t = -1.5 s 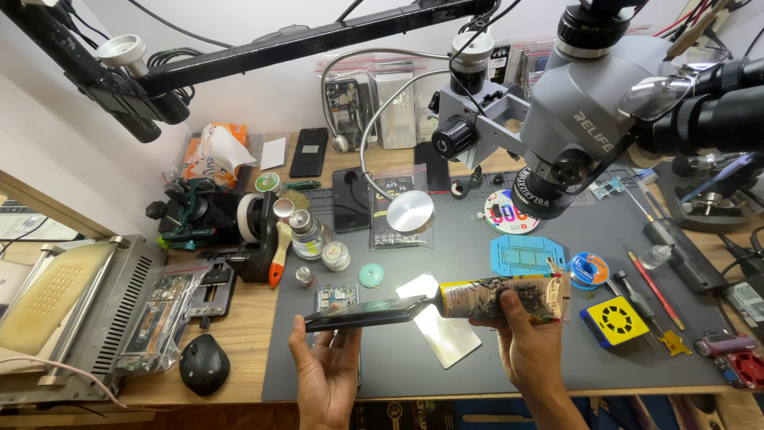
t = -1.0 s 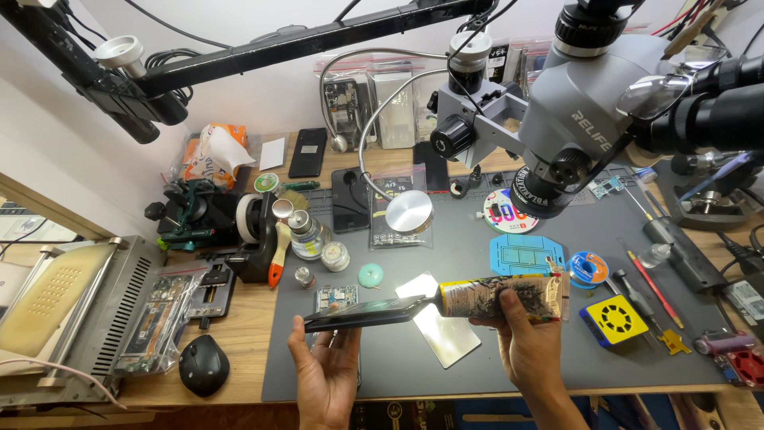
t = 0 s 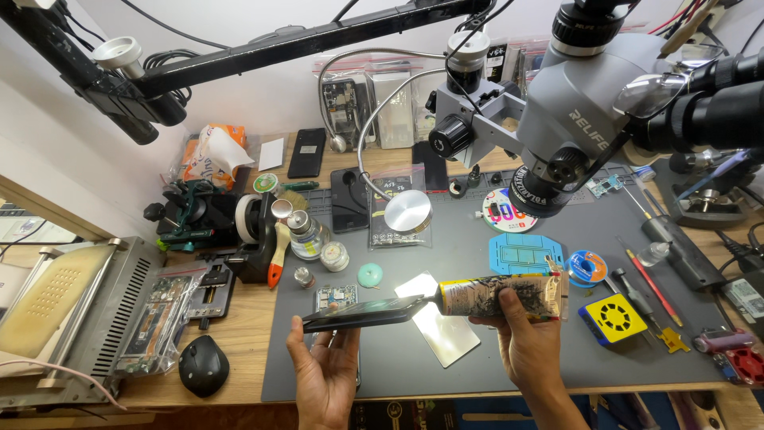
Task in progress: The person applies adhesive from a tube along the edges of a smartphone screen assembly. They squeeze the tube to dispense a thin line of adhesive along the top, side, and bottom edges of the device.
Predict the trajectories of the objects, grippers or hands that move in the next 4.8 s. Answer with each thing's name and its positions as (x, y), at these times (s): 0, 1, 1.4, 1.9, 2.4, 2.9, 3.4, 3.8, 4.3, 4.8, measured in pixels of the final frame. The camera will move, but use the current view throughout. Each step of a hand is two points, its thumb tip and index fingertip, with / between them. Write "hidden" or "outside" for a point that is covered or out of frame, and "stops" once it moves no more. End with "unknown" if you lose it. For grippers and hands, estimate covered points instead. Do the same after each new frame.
yellow and white adhesive tube: (498, 296) (498, 296) (497, 296) (497, 296) (498, 295) (497, 296) (497, 295) (498, 291) (515, 291) (505, 306)
right hand: (507, 293)/(518, 269) (505, 292)/(515, 270) (505, 292)/(517, 269) (506, 291)/(516, 269) (506, 291)/(518, 268) (506, 291)/(517, 270) (506, 290)/(514, 271) (504, 286)/(510, 271) (527, 289)/(525, 268) (511, 304)/(526, 276)

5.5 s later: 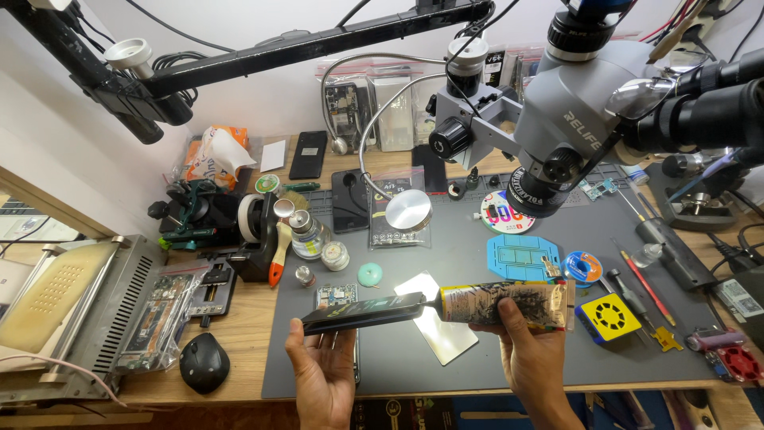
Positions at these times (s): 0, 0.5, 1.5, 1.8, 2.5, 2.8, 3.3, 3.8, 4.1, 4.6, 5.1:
black smartphone: (363, 313) (363, 313) (355, 312) (365, 314) (371, 318) (371, 317) (370, 317) (364, 317) (355, 320) (348, 320) (354, 323)
yellow and white adhesive tube: (501, 303) (501, 303) (510, 328) (509, 335) stops
left hand: (291, 323)/(321, 308) (291, 323)/(322, 308) (287, 322)/(317, 308) (295, 324)/(322, 309) (300, 324)/(327, 309) (301, 324)/(326, 308) (299, 327)/(320, 311) (293, 331)/(315, 309) (280, 329)/(315, 304) (271, 330)/(304, 305) (274, 334)/(308, 309)
right hand: (506, 303)/(518, 279) (504, 303)/(518, 277) (508, 312)/(516, 279) (504, 320)/(504, 289) (448, 338)/(432, 316) (447, 337)/(432, 315) (454, 338)/(433, 311) (478, 340)/(470, 307) (485, 344)/(466, 311) (454, 336)/(437, 319) (457, 353)/(438, 323)

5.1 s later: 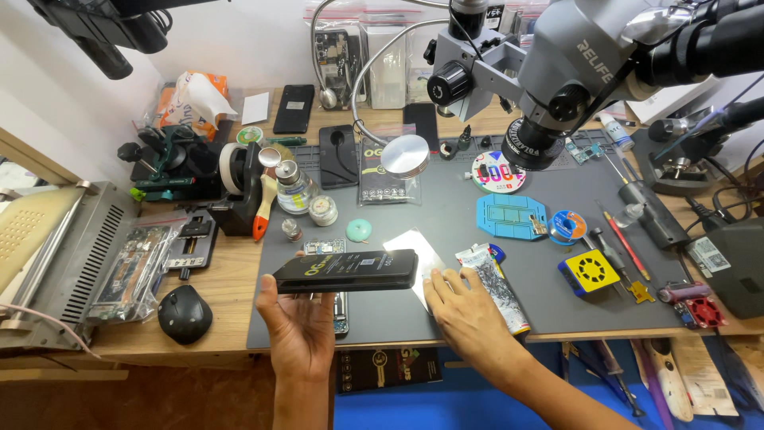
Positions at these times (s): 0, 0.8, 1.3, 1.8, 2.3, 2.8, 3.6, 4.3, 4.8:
black smartphone: (346, 271) (362, 286) (400, 285) (407, 298) (403, 299) (400, 291) (399, 280) (388, 283) (387, 283)
yellow and white adhesive tube: (495, 290) (495, 290) (495, 290) (495, 290) (495, 290) (495, 290) (495, 290) (522, 278) (563, 234)
left hand: (264, 278)/(298, 256) (333, 293)/(308, 257) (416, 304)/(393, 245) (421, 310)/(403, 255) (416, 309)/(395, 243) (427, 324)/(397, 260) (418, 311)/(390, 254) (388, 303)/(373, 255) (388, 302)/(376, 256)
right hand: (446, 305)/(428, 277) (470, 271)/(464, 247) (430, 323)/(428, 225) (415, 324)/(404, 211) (406, 322)/(407, 206) (414, 319)/(417, 203) (466, 280)/(466, 215) (525, 276)/(534, 232) (547, 242)/(555, 229)

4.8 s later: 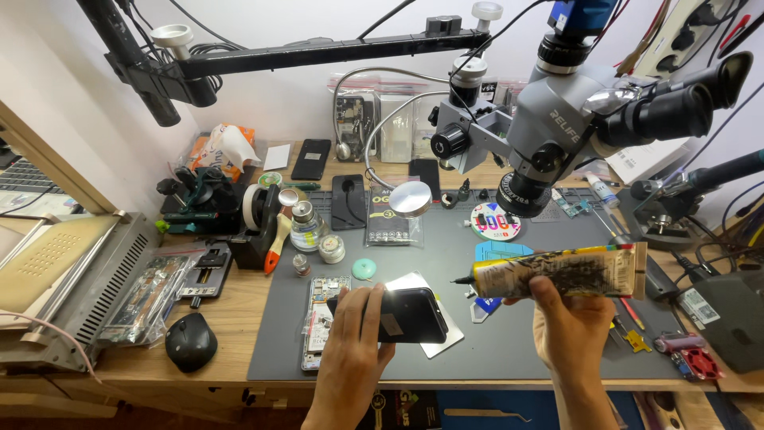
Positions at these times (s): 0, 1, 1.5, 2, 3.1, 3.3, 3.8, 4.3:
yellow and white adhesive tube: (553, 274) (539, 303) (526, 306) (522, 306) stops
left hand: (389, 336)/(381, 287) (388, 312)/(389, 280) (364, 323)/(375, 290) stops
right hand: (538, 279)/(545, 268) (523, 303)/(567, 272) (504, 306)/(504, 291) (499, 307)/(499, 289) (495, 308)/(510, 291) (493, 306)/(498, 291) (498, 310)/(519, 295) (499, 309)/(520, 296)

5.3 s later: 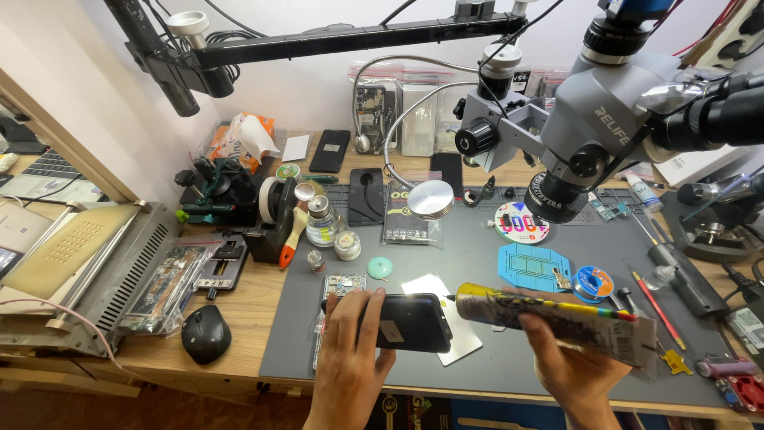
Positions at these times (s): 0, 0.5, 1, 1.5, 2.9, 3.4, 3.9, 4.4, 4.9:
yellow and white adhesive tube: (549, 320) (564, 294) (537, 325) (534, 332) (524, 331) (523, 331) (561, 321) (546, 321) (532, 344)
left hand: (382, 337)/(380, 292) (389, 348)/(376, 296) (392, 349)/(377, 296) (392, 349)/(380, 297) (387, 349)/(379, 298) (388, 349)/(377, 297) (388, 350)/(377, 297) (386, 349)/(366, 296) (383, 344)/(361, 293)
right hand: (528, 315)/(554, 307) (560, 292)/(569, 279) (521, 323)/(572, 321) (514, 328)/(515, 311) (502, 329)/(512, 311) (502, 330)/(512, 311) (549, 319)/(606, 319) (530, 318)/(549, 302) (514, 339)/(546, 329)

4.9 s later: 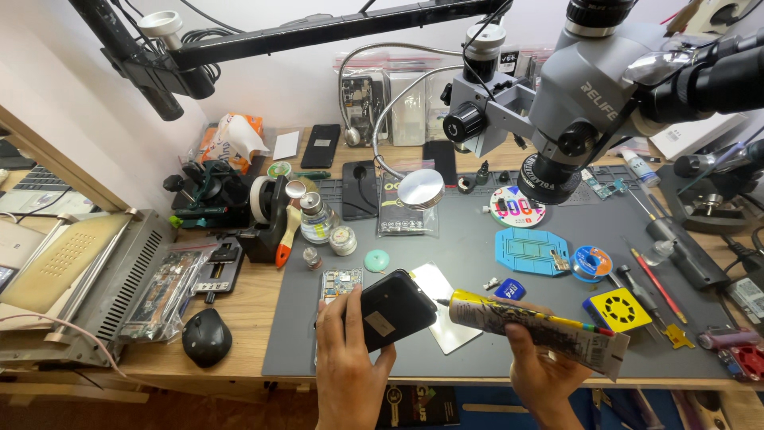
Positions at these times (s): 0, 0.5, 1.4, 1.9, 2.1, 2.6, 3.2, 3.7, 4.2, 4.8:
right hand: (513, 324)/(545, 313) (521, 327)/(530, 320) (513, 328)/(509, 318) (509, 329)/(524, 322) (508, 330)/(520, 323) (508, 329)/(509, 320) (507, 330)/(516, 323) (504, 330)/(516, 326) (506, 331)/(519, 323) (502, 333)/(510, 323)

